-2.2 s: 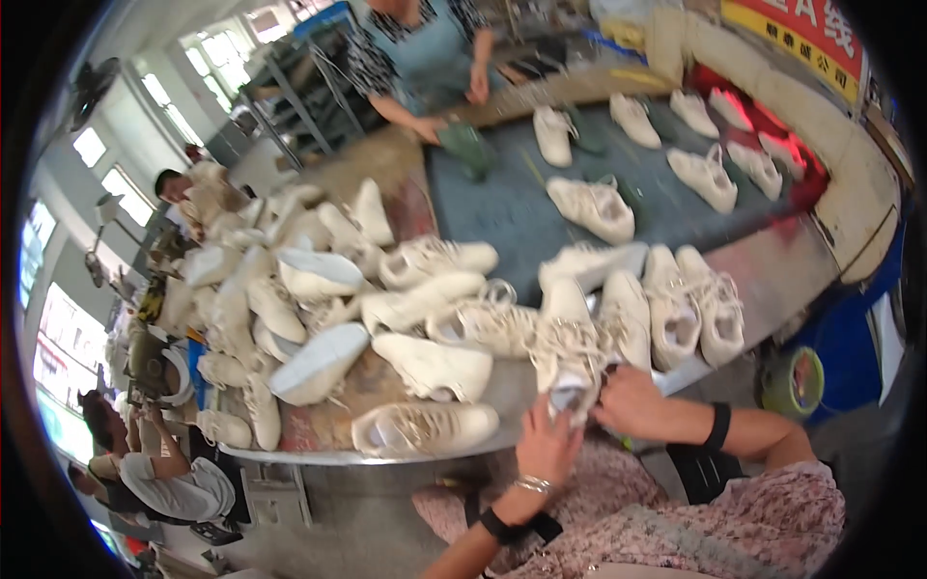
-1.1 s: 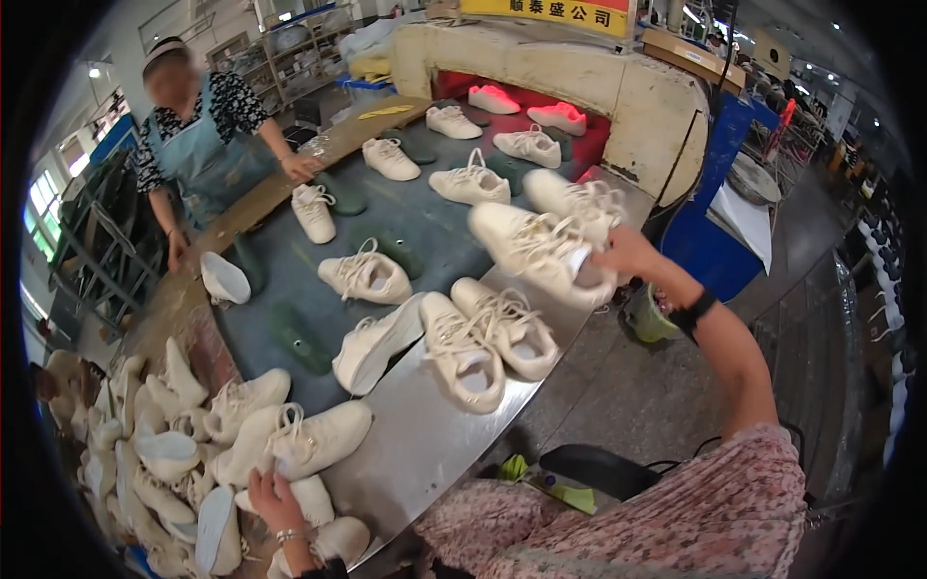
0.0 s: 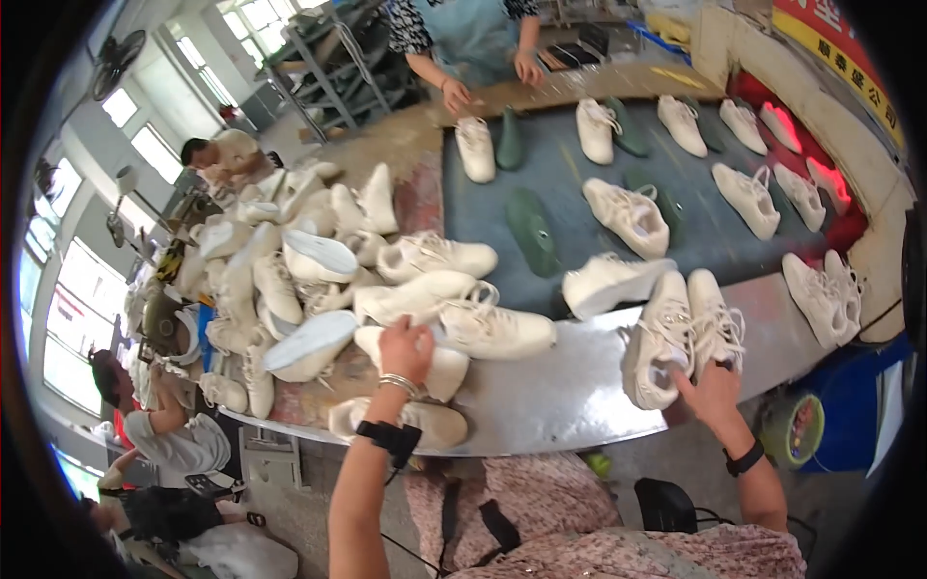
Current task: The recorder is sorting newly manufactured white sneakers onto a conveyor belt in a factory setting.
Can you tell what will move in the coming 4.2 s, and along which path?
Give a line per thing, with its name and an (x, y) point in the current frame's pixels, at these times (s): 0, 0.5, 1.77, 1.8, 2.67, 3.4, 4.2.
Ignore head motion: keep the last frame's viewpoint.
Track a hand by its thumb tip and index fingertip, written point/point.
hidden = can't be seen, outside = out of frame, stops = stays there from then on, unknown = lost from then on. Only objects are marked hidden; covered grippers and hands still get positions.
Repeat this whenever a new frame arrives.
pair of white sneakers: (684, 336) (776, 307) (762, 325) stops
white sneaker: (490, 329) (475, 324) (475, 312) (475, 312) (475, 312) (475, 312) (490, 280)
white sneaker: (227, 334) (227, 334) (227, 334) (227, 334) (214, 379) (526, 217) (552, 214)
left hand: (428, 337)/(423, 330) (410, 341)/(403, 325) (390, 399)/(373, 365) (397, 417)/(379, 382) (385, 410)/(386, 396) (386, 394)/(384, 376) (384, 395)/(376, 376)
right hand: (683, 374)/(706, 369) (783, 335)/(796, 336) (593, 338)/(586, 309) (559, 332)/(550, 305) (209, 370)/(219, 368) (525, 255)/(531, 241) (520, 300)/(494, 263)

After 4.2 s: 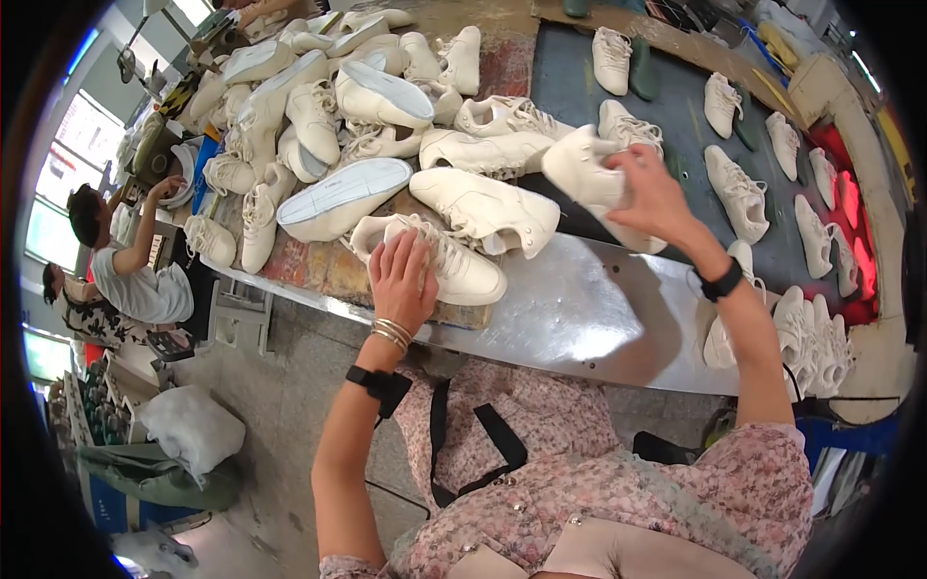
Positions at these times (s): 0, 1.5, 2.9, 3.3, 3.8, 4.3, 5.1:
white sneaker: (601, 185) (658, 299) (630, 286) (645, 309) (675, 306) (674, 319) (674, 319)
white sneaker: (487, 210) (522, 244) (547, 300) stops
white sneaker: (730, 307) (730, 307) (730, 307) (730, 307) (730, 307) (719, 301) (704, 327)
white sneaker: (210, 240) (210, 240) (203, 247) (266, 139) (637, 321) (640, 320) (564, 237)
left hand: (432, 270)/(431, 246) (574, 300)/(580, 280) (215, 263)/(209, 262) (250, 236)/(238, 197) (602, 263)/(649, 267) (607, 279)/(637, 254) (518, 256)/(515, 210)
right hand: (618, 219)/(611, 171) (705, 316)/(688, 297) (643, 347)/(620, 320) (653, 343)/(673, 296) (692, 339)/(705, 309) (726, 334)/(741, 320) (736, 350)/(733, 338)

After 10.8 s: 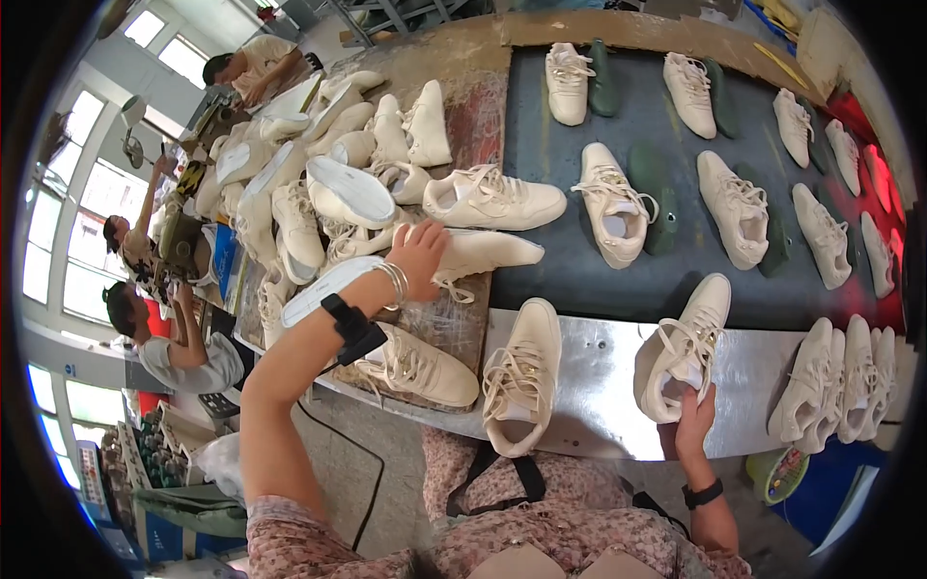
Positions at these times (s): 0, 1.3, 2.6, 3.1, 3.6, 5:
white sneaker: (685, 347) (694, 342) (679, 338) (594, 350) (505, 410) (505, 410)
white sneaker with gold buckle: (478, 253) (477, 280) (332, 265) (338, 266) (335, 260) (342, 272)
white sneaker with gold buckle: (494, 200) (472, 217) (281, 252) stops
left hand: (433, 275)/(447, 222) (429, 245)/(429, 230) (309, 300)/(293, 288) (325, 304)/(301, 290) (326, 297)/(307, 284) (332, 316)/(313, 296)
right hand: (690, 392)/(697, 375) (702, 378)/(705, 366) (675, 382)/(682, 363) (596, 395)/(608, 369) outside/(539, 420) unknown

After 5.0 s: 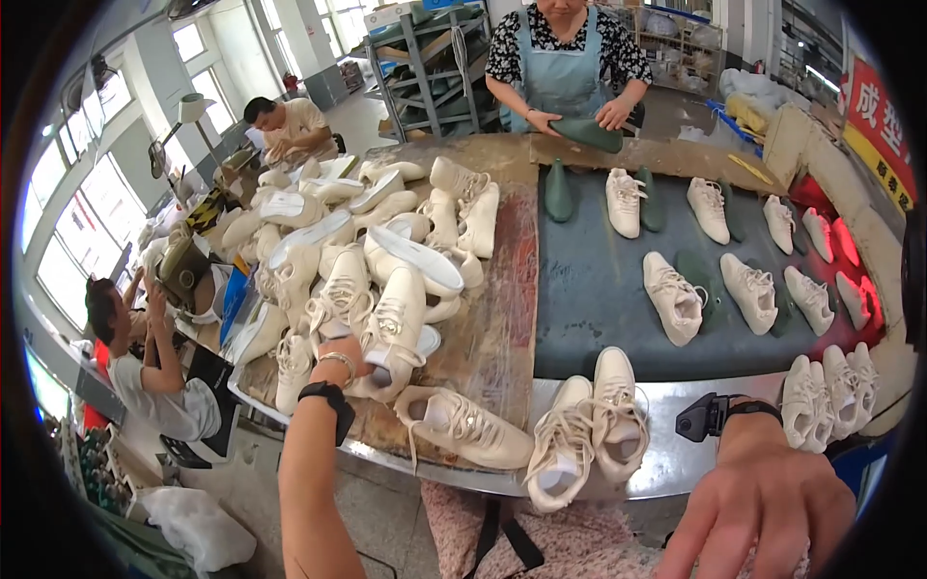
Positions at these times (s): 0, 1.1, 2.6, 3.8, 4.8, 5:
white sneaker: (618, 413) (606, 215) hidden hidden hidden hidden
white sneaker with gold buckle: (392, 330) (395, 342) (422, 326) (399, 333) (391, 360) (393, 359)
white sneaker with gold buckle: (342, 297) (341, 310) (358, 295) (350, 292) (339, 315) (338, 314)
white sneaker: hidden hidden hidden (579, 282) (600, 294) (600, 294)
left hand: (374, 371)/(353, 350) (360, 393)/(340, 361) (379, 353)/(371, 343) (369, 369)/(352, 339) (349, 398)/(339, 364) (358, 397)/(349, 365)

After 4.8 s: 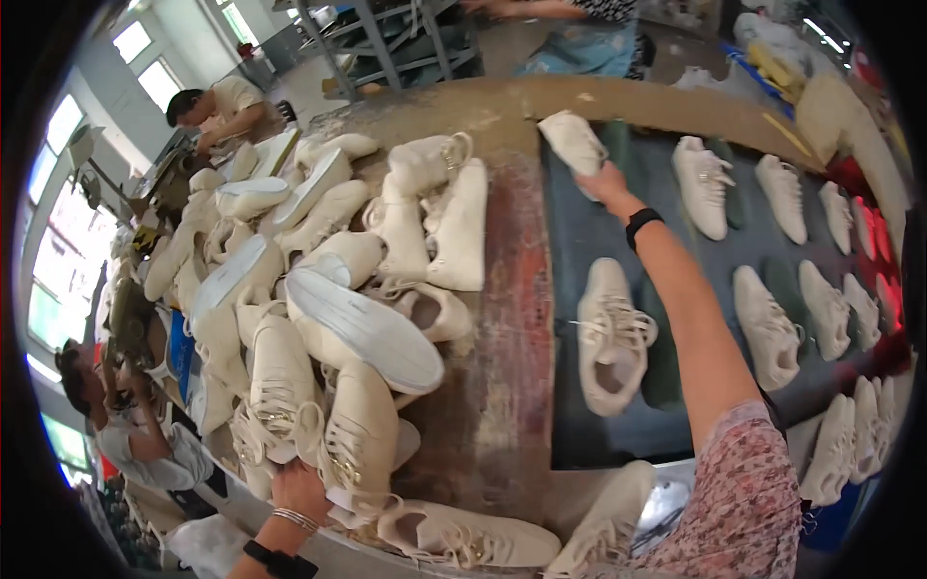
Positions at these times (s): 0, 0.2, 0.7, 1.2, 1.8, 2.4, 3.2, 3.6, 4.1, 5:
white sneaker with gold buckle: (359, 439) (361, 442) (366, 402) (383, 414) (379, 406) (385, 400) (382, 432) (391, 409) (354, 415) (341, 376)
white sneaker with gold buckle: (282, 391) (279, 395) (283, 363) (296, 370) (289, 365) (295, 356) (315, 405) (307, 371) (278, 373) (263, 339)
white sneaker: (574, 145) (573, 142) (601, 166) stops
white sneaker: (429, 161) (429, 161) (429, 161) (422, 169) (430, 129) (715, 492) hidden hidden outside (730, 504)
white sneaker: (210, 396) (210, 396) (210, 396) (210, 396) (210, 396) (210, 396) (210, 396) (181, 370) (749, 528) (667, 516)
left hand: (321, 494)/(298, 456) (330, 499)/(308, 464) (325, 466)/(306, 437) (333, 458)/(321, 441) (329, 452)/(318, 434) (346, 450)/(322, 420) (357, 436)/(347, 420) (345, 446)/(337, 434) (331, 459)/(299, 423) (314, 437)/(284, 392)
right hand: (575, 178)/(599, 167) (597, 180)/(604, 147) (579, 276)/(563, 256) (429, 175)/(403, 169) (491, 64)/(502, 67) (757, 415)/(746, 418) (223, 401)/(195, 396) (190, 412)/(188, 368) (783, 536)/(752, 521) (664, 552)/(686, 535)

